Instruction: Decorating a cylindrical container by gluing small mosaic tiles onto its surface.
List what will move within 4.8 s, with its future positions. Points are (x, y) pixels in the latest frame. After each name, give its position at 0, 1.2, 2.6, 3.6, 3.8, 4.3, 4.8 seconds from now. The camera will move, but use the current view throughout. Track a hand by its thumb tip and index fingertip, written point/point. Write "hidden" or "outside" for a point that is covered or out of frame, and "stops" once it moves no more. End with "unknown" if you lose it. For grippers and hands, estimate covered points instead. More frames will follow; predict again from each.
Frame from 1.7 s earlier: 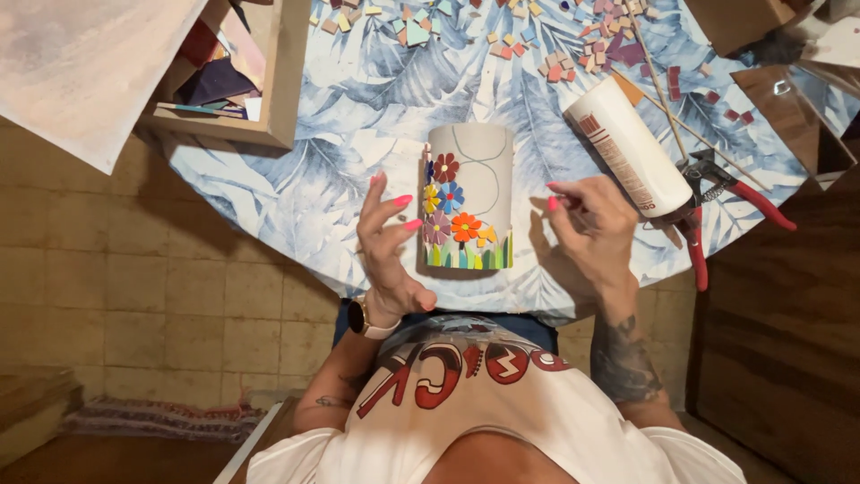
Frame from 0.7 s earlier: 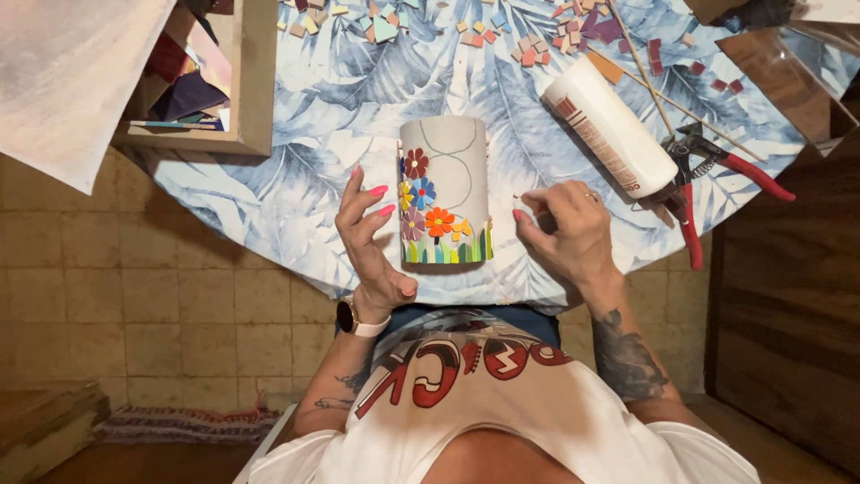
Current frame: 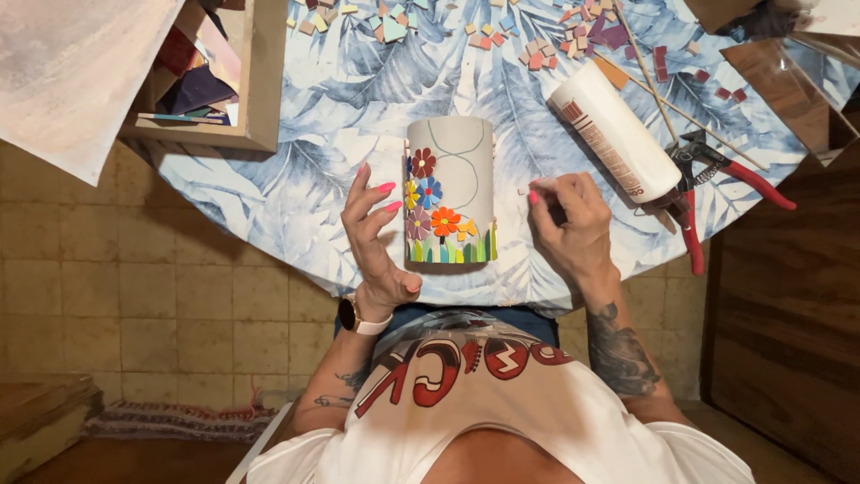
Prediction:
small yellow mosaic tile: (521, 191) (527, 184) (460, 241) stops
left hand: (422, 298)/(395, 212) (421, 299)/(394, 213) (426, 328)/(428, 248) (445, 318)/(445, 245) stops
right hand: (533, 194)/(535, 187) (535, 192)/(535, 181) (467, 245)/(474, 235) (480, 252)/(482, 247) (481, 251)/(481, 247) (481, 246)/(482, 241) (477, 251)/(477, 247)

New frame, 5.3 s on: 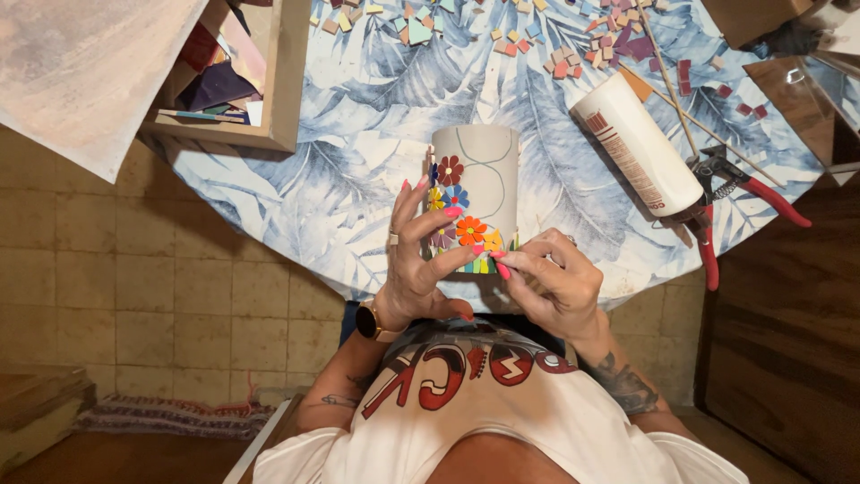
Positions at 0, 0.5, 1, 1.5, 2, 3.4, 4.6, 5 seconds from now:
gray cylindrical container with mosaic flowers: (473, 199) (475, 199) (473, 198) (474, 197) (475, 197) (482, 204) (490, 223) (490, 223)
long wooden skewer: (711, 136) (711, 136) (711, 136) (711, 136) (711, 136) hidden (760, 77) (747, 113)
left hand: (477, 329)/(477, 251) (475, 327)/(475, 250) (474, 324)/(474, 245) (479, 325)/(476, 248) (479, 325)/(477, 249) (466, 324)/(453, 239) (417, 317)/(414, 222) (520, 427)/(489, 289)
right hand: (504, 264)/(504, 258) (520, 244)/(518, 233) (512, 236)/(509, 229) (516, 247)/(515, 239) (517, 254)/(514, 247) (590, 245)/(585, 243) (797, 90)/(816, 83) unknown

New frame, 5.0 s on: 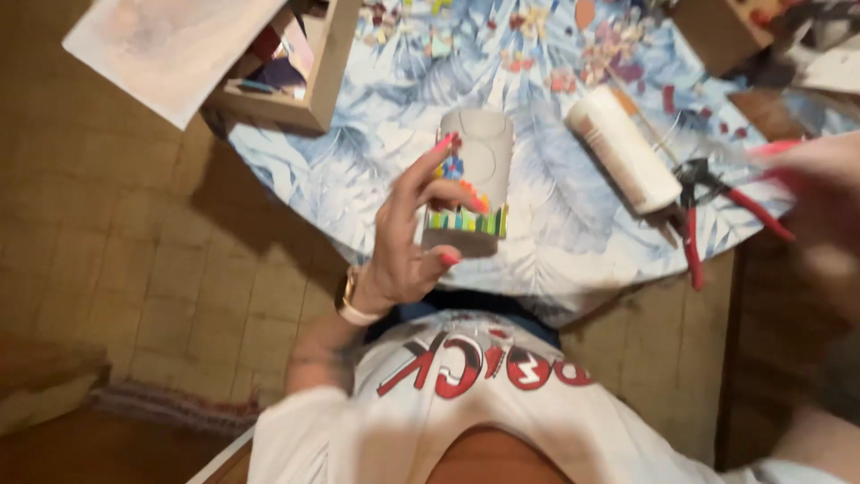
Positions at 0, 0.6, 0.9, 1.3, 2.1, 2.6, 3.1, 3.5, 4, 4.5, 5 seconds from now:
gray cylindrical container with mosaic flowers: (472, 175) (472, 175) (472, 175) (469, 156) stops
long wooden skewer: (707, 114) (675, 154) (656, 178) (639, 157) (642, 167) (643, 169) (646, 181) stops
left hand: (456, 269)/(447, 178) (445, 216)/(441, 105) (473, 253)/(423, 179) (486, 232)/(433, 151) (483, 233)/(431, 151) unknown

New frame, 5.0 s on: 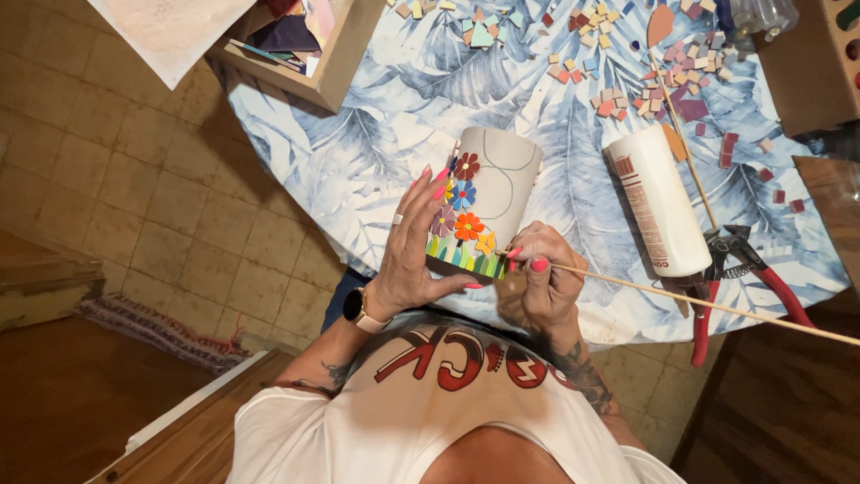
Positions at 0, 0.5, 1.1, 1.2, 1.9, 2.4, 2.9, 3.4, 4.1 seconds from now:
long wooden skewer: (685, 298) (685, 304) (678, 312) (678, 313) (681, 301) (681, 302) (683, 294) (685, 299) (676, 314)
right hand: (540, 256)/(514, 254) (539, 250)/(515, 246) (521, 265)/(501, 262) (520, 264)/(501, 262) (532, 259)/(511, 259) (530, 258)/(508, 257) (541, 249)/(517, 248) (540, 249)/(515, 248) (526, 250)/(505, 246)

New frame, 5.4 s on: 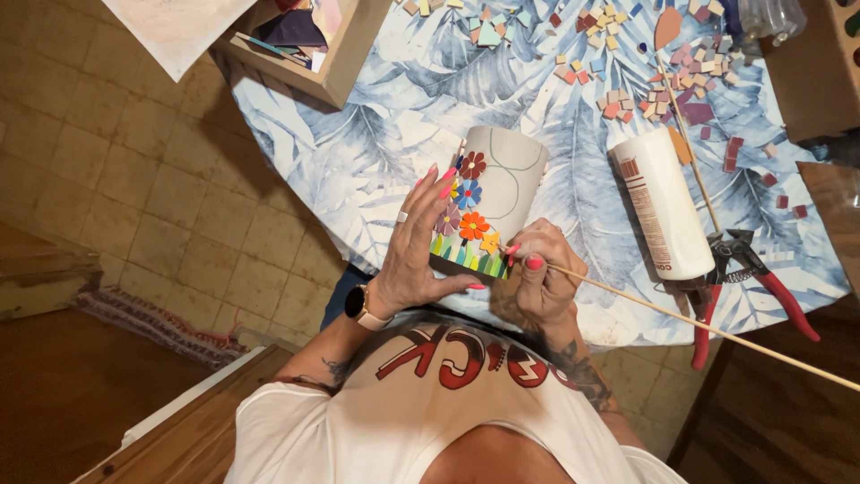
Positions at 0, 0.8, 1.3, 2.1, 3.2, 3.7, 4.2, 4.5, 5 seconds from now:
gray cylindrical container with mosaic flowers: (489, 202) (487, 201) (487, 202) (483, 204) (485, 204) (481, 214) (468, 244) (447, 289) (445, 283)
long wooden skewer: (683, 319) (677, 321) (676, 317) (664, 327) (670, 316) (603, 211) (540, 113) (510, 172) (506, 172)
left hand: (486, 289)/(451, 190) (487, 291)/(451, 191) (485, 290)/(449, 191) (484, 297)/(448, 197) (476, 318)/(454, 243) (462, 319)/(422, 222) (455, 300)/(416, 206) (428, 303)/(405, 239) (427, 299)/(401, 233)
right hand: (533, 254)/(512, 252) (525, 261)/(507, 258) (527, 260)/(507, 259) (509, 261)/(495, 258) (513, 251)/(496, 250) (612, 214)/(573, 230) (497, 171)/(534, 183) (466, 229)/(523, 234) (462, 226)/(520, 235)

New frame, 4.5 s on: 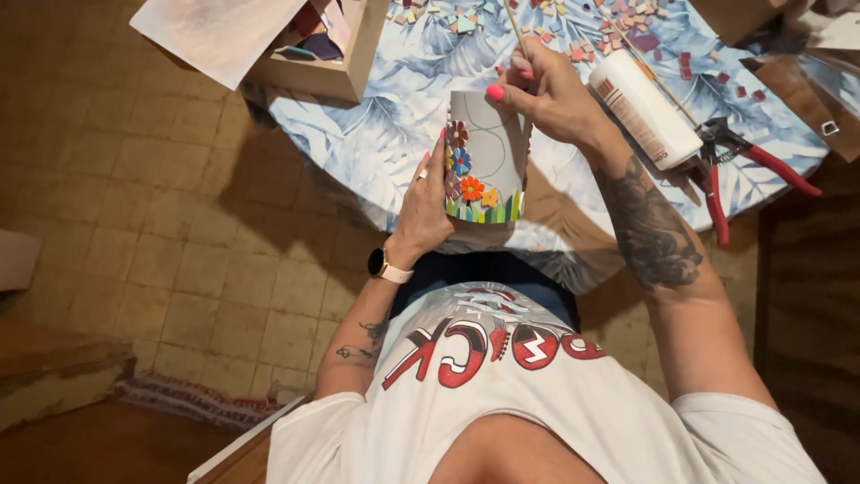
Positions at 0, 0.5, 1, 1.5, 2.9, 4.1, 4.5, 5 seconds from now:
gray cylindrical container with mosaic flowers: (485, 157) (482, 153) (468, 42) outside (418, 64) (377, 47) (379, 50) (385, 48)
long wooden skewer: (513, 21) (511, 22) outside outside outside outside outside hidden
left hand: (468, 206)/(441, 135) (467, 205)/(436, 133) (408, 140)/(451, 119) (302, 48)/outside (435, 137)/(344, 65) (407, 104)/(293, 16) (404, 106)/(295, 23) (412, 116)/(313, 33)
right hand: (490, 87)/(534, 77) (486, 86)/(533, 76) outside outside outside outside (372, 4)/outside outside

